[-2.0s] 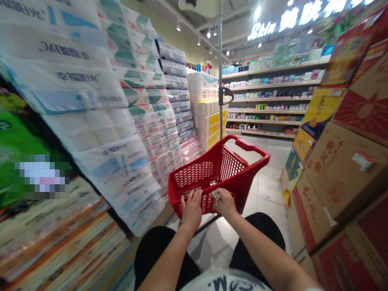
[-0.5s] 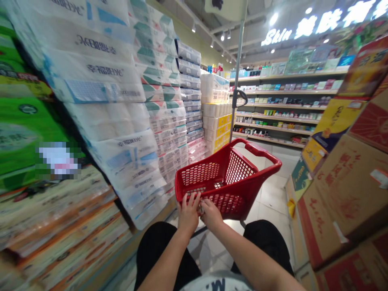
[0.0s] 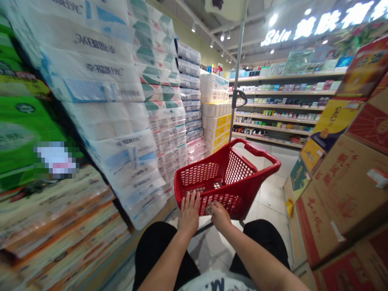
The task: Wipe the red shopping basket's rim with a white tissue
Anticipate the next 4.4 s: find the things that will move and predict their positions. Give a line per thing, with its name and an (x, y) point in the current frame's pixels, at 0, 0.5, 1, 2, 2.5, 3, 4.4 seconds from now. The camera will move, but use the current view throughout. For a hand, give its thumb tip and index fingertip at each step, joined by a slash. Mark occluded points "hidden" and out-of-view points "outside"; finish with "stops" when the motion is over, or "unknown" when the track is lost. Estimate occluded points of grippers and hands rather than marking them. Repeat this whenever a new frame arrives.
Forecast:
crumpled white tissue: (210, 209) (235, 197) (236, 198) (222, 201) (211, 206) (202, 209) (239, 195)
left hand: (195, 211)/(199, 194) (206, 211)/(215, 197) (216, 206)/(222, 194) (206, 210)/(211, 197) (202, 211)/(206, 202) (196, 213)/(200, 203) (207, 207)/(211, 201)
right hand: (216, 215)/(207, 206) (235, 200)/(233, 193) (239, 199)/(237, 191) (224, 208)/(219, 198) (216, 212)/(209, 206) (205, 214)/(199, 210) (240, 197)/(238, 191)

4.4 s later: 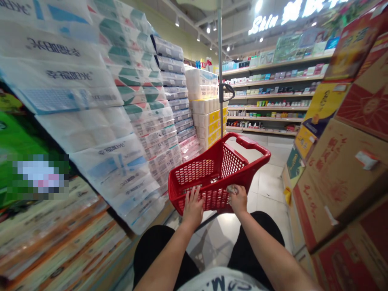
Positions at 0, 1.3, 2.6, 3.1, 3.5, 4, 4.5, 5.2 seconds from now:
crumpled white tissue: (232, 190) (214, 206) (190, 212) (197, 210) (190, 206) (198, 200) (192, 202) (192, 209)
left hand: (201, 206)/(205, 199) (198, 210)/(203, 202) (182, 213)/(185, 198) (187, 210)/(184, 196) (187, 207)/(185, 195) (183, 210)/(183, 195) stops
right hand: (234, 192)/(232, 186) (215, 200)/(214, 196) (193, 212)/(188, 209) (200, 209)/(195, 203) (192, 210)/(188, 208) (201, 209)/(194, 203) (195, 209)/(191, 207) (193, 215)/(191, 215)

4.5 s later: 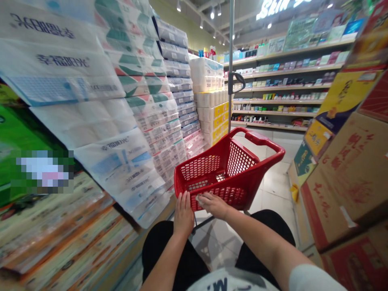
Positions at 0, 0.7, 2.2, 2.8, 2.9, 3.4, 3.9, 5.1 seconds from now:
crumpled white tissue: (199, 199) (199, 206) (209, 204) (211, 202) (211, 201) (213, 202) (216, 202) (222, 202)
right hand: (202, 207)/(198, 204) (200, 213)/(198, 212) (208, 210)/(207, 210) (213, 208)/(209, 207) (212, 208)/(209, 207) (215, 206)/(210, 204) (218, 209)/(213, 206) (223, 209)/(218, 203)

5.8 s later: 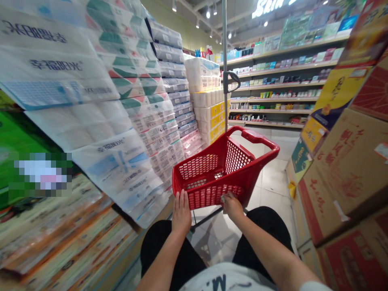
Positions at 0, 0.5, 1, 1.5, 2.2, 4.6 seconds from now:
crumpled white tissue: hidden hidden hidden (233, 197) (238, 192) (197, 203)
left hand: (185, 207)/(186, 192) (185, 207)/(186, 192) (203, 214)/(209, 200) (217, 209)/(224, 199) (214, 210)/(219, 197) (193, 219)/(196, 204)

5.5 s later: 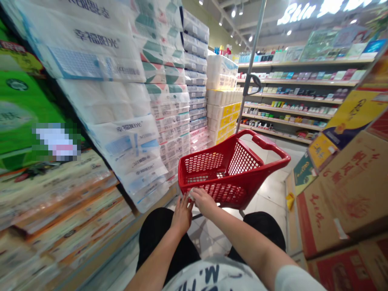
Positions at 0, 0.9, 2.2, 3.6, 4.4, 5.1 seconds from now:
crumpled white tissue: (192, 195) (197, 186) (233, 176) (257, 176) (243, 190) (241, 195)
left hand: (190, 211)/(194, 200) (192, 200)/(197, 193) (209, 191)/(212, 178) (210, 195)/(212, 179) (217, 188)/(220, 175) (218, 191)/(220, 176)
right hand: (196, 200)/(189, 196) (199, 191)/(193, 187) (236, 177)/(232, 172) (259, 171)/(256, 168) (246, 191)/(241, 184) (245, 195)/(243, 188)

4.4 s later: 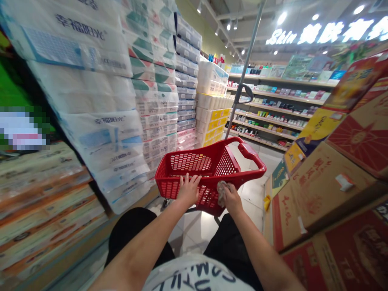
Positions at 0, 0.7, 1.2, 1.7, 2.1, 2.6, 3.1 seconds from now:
red shopping cart: (208, 173) (208, 175) (208, 174) (206, 175) (206, 176) (213, 175) (220, 172)
crumpled white tissue: (222, 192) (220, 196) (219, 199) (211, 194) (207, 192) (208, 188) (212, 180)
left hand: (198, 189)/(201, 176) (198, 192)/(201, 177) (197, 191)/(200, 177) (200, 195)/(201, 180) (199, 196)/(206, 184) (204, 188)/(210, 182) (207, 184)/(211, 174)
right hand: (225, 193)/(221, 185) (223, 197)/(223, 190) (222, 199)/(221, 192) (215, 195)/(214, 188) (230, 177)/(228, 172) (247, 172)/(248, 175) (244, 169)/(245, 174)

